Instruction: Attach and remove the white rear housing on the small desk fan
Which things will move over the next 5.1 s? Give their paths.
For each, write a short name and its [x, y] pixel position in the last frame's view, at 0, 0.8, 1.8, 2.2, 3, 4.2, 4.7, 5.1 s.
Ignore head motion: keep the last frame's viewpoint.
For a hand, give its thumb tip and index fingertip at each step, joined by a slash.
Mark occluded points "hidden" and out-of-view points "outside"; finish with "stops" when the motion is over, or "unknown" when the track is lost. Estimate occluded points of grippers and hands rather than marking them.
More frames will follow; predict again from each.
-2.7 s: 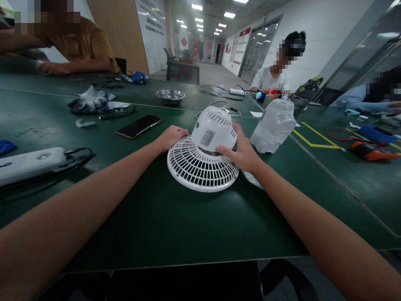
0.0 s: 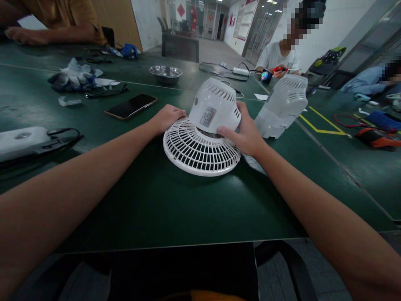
white vented rear housing with QR label: [216, 106] [217, 107] [220, 111] [221, 113] stops
left hand: [186, 113]/[187, 122] [188, 114]/[188, 120] [207, 133]/[210, 120] [209, 133]/[213, 119] [209, 134]/[216, 118] [211, 135]/[218, 114] [212, 135]/[218, 111] [212, 132]/[217, 114]
right hand: [219, 131]/[226, 100] [219, 133]/[228, 101] [223, 134]/[224, 103] [226, 134]/[224, 101] stops

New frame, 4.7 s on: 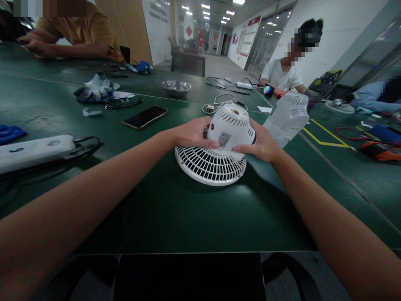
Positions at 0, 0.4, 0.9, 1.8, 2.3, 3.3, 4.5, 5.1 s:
right hand: [234, 150]/[233, 118] [235, 148]/[232, 121] [234, 149]/[233, 119] [230, 145]/[235, 117] [230, 144]/[236, 116] [232, 146]/[231, 121] [230, 143]/[236, 117] [230, 143]/[236, 117]

